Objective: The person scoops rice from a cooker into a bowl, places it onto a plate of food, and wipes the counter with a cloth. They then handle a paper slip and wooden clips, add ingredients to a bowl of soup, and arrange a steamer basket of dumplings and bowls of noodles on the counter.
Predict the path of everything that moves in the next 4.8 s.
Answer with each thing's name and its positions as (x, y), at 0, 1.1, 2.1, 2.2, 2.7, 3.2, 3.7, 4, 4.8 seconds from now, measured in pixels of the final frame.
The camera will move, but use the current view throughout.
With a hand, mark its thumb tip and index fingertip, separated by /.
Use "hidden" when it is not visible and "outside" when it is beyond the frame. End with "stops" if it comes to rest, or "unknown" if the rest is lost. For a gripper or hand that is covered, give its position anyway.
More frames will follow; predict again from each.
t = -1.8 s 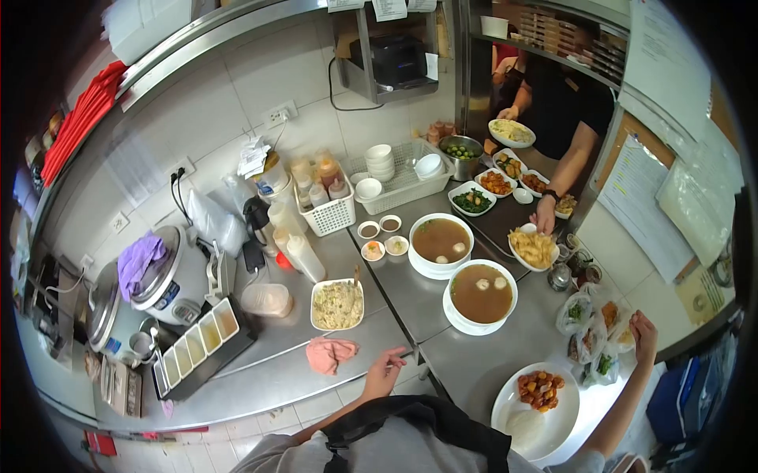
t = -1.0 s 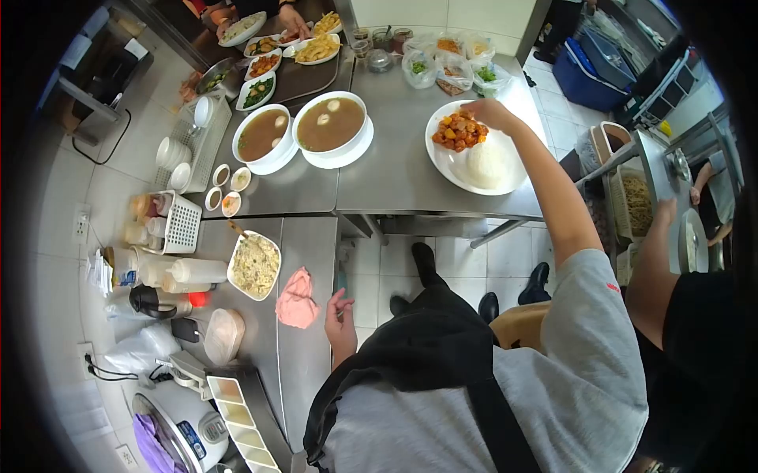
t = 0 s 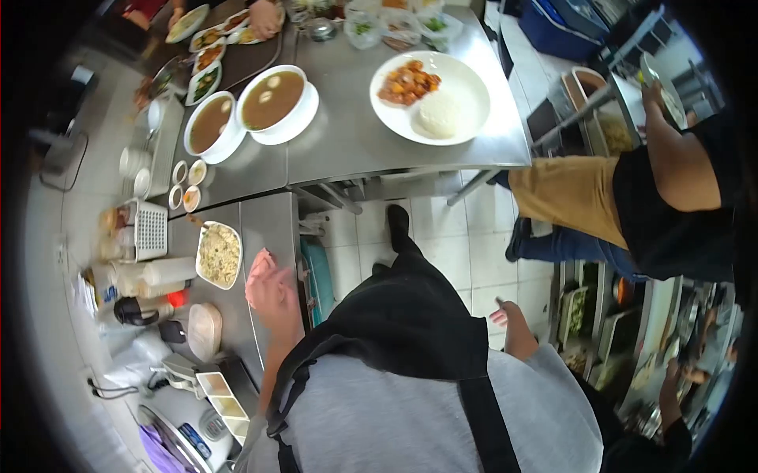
pink cloth: (262, 274) (273, 313) (260, 328) stops
white paper order slip: hidden hidden (78, 189) (173, 211) (256, 240) (254, 244) (269, 226) (220, 178) hidden
left hand: (291, 284)/(287, 269) (268, 305)/(262, 297) (253, 317)/(240, 310) (261, 315)/(250, 307) (270, 258)/(254, 253) (275, 255)/(258, 252) (294, 270)/(280, 261) (327, 332)/(314, 328) (298, 334)/(293, 335)
right hand: (491, 308)/(496, 313) (377, 224)/(377, 222) (95, 176)/(92, 171) (186, 202)/(183, 200) (275, 234)/(269, 232) (266, 243)/(265, 242) (275, 221)/(265, 202) (220, 171)/(211, 157) unknown

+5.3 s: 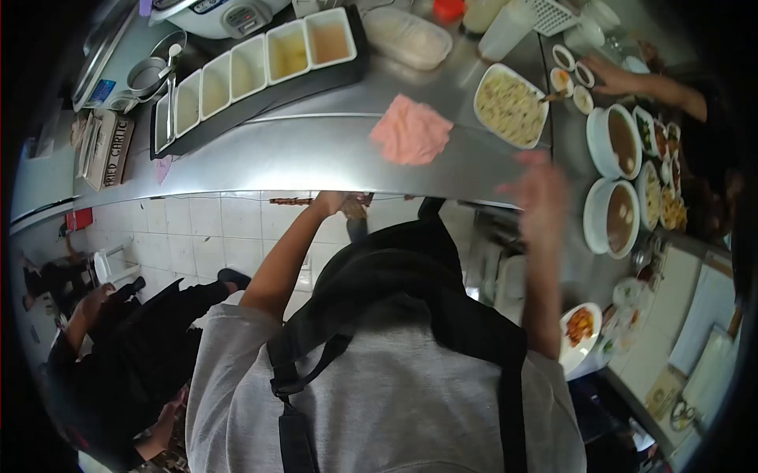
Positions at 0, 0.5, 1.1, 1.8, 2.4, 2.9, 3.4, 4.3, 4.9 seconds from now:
bunch of wooden clips: (353, 207) (345, 224) (345, 225) (344, 223) (344, 223) (347, 223) (318, 195) stops
wooden clip: hidden hidden hidden hidden hidden hidden (454, 272) (575, 377) (576, 372)
left hand: (354, 184)/(357, 187) (353, 195)/(360, 217) (354, 196)/(359, 219) (351, 197)/(360, 219) (351, 199)/(359, 217) (353, 199)/(361, 217) (367, 217)/(365, 194) (572, 295)/(577, 285) (599, 306)/(606, 306)
right hand: (539, 160)/(519, 158) (366, 242)/(374, 224) (421, 223)/(408, 210) (337, 251)/(337, 243) (328, 244)/(315, 251) (329, 238)/(324, 248) (462, 293)/(452, 297) (586, 383)/(583, 375) (584, 377)/(586, 369)

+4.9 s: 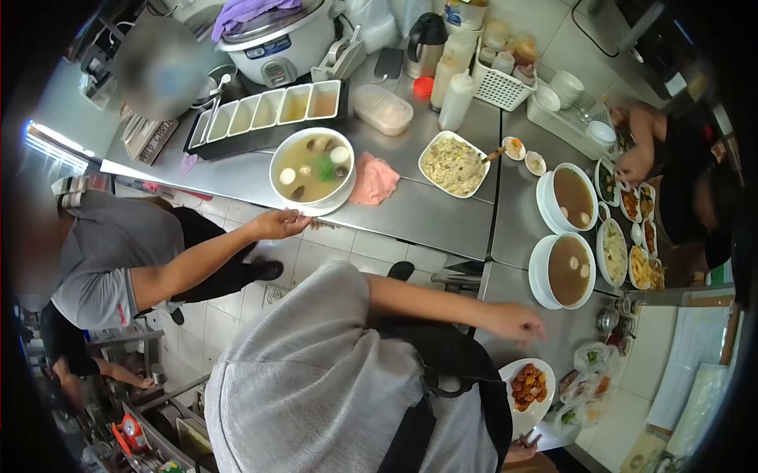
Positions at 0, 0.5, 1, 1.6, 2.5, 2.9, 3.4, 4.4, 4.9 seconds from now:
left hand: (531, 335)/(542, 337) (413, 281)/(397, 242) (152, 217)/(157, 208) (213, 206)/(235, 183) (297, 286)/(298, 282) (306, 287)/(310, 275) (282, 262)/(283, 272) (207, 97)/(202, 92) (213, 85)/(213, 80)
right hand: (540, 445)/(543, 438) (580, 428)/(589, 431) (373, 211)/(368, 190) (366, 187)/(371, 181) (377, 196)/(383, 194) (385, 181)/(391, 180) stops

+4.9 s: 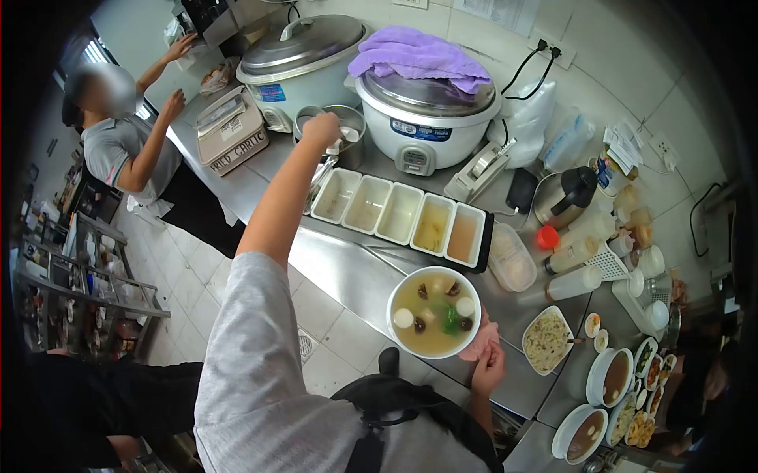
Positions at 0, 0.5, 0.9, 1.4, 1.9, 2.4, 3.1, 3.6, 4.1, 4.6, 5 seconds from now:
white paper order slip: hidden hidden hidden hidden hidden hidden hidden (658, 130) (645, 127) (635, 140) (641, 137)
metal tongs: hidden (311, 118) (478, 291) (511, 369) (469, 374) (504, 368) (569, 429) (593, 408) (598, 386) (603, 390) (596, 387)
left hand: (336, 136)/(336, 127) (298, 103)/(298, 90) (401, 341)/(399, 307) (462, 420)/(471, 411) (414, 391)/(415, 387) (388, 399)/(386, 398) unknown
right hand: (489, 348)/(492, 343) (493, 352)/(497, 346) (474, 375)/(481, 346) (501, 399)/(498, 391) (486, 387)/(487, 374) (508, 392)/(510, 381) (559, 449)/(564, 439) (581, 432)/(590, 423) (586, 409)/(598, 399) (591, 412)/(603, 402) (583, 412)/(595, 401)

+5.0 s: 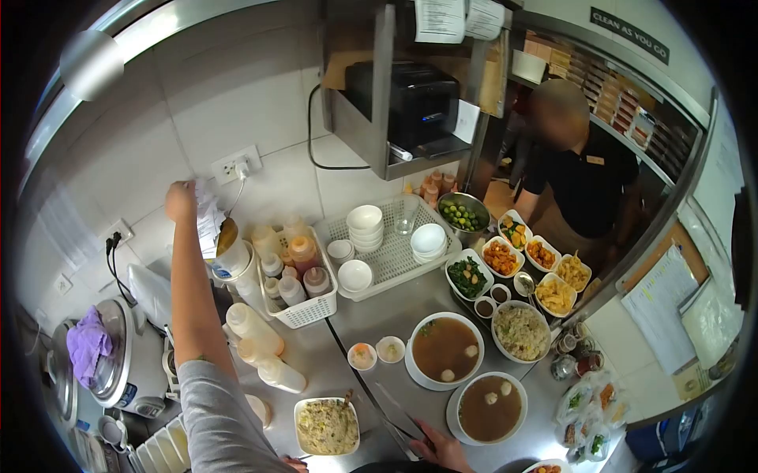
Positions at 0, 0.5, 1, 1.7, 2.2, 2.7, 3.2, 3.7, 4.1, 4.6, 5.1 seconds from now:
white paper order slip: (205, 197) (194, 230) (194, 230) hidden hidden hidden hidden hidden hidden hidden hidden
metal tongs: (400, 416) (376, 423) outside outside outside outside outside outside outside outside (99, 432)
green leafy vegetable: hidden hidden hidden hidden hidden (230, 466) (219, 469) outside stops
left hand: (195, 186)/(187, 188) (266, 239)/(222, 202) outside outside outside stops
right hand: (416, 444)/(420, 421) (398, 454)/(398, 435) outside outside outside outside outside outside outside outside/(119, 472) (87, 408)/(89, 404)

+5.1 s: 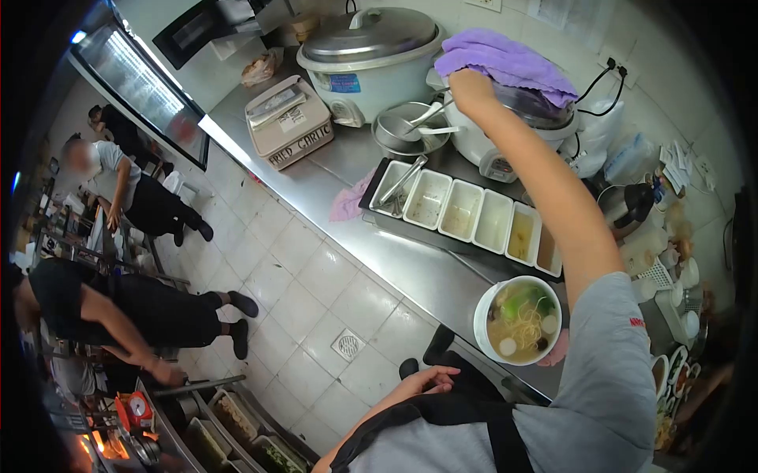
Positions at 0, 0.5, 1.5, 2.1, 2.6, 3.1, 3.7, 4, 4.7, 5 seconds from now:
pink cloth: (557, 349) (557, 349) (557, 349) (557, 349) (555, 348) (554, 346) (582, 469) (587, 466) (600, 405) (613, 380)
metal tongs: (429, 114) (424, 122) (435, 133) (431, 128) (431, 128) hidden hidden hidden hidden hidden
dumpling steamer basket on white plate: hidden (139, 211) (139, 211) (139, 211) (383, 276) (446, 343) (593, 431) (594, 413) (586, 396) (585, 399)
left hand: (449, 387)/(458, 372) (465, 382)/(471, 362) (444, 412)/(450, 392) (328, 315)/(320, 299) (382, 303)/(378, 293) (425, 388)/(425, 366) (552, 426)/(555, 419) (561, 411)/(562, 402) (561, 406)/(577, 365) (569, 418)/(617, 384)
right hand: (457, 86)/(457, 87) (436, 102)/(433, 97) (451, 112)/(455, 109) (440, 148)/(441, 129) (529, 371)/(526, 357) (555, 365)/(564, 354) outside (606, 466)/(599, 466) (619, 395)/(617, 390) (614, 390)/(618, 379)

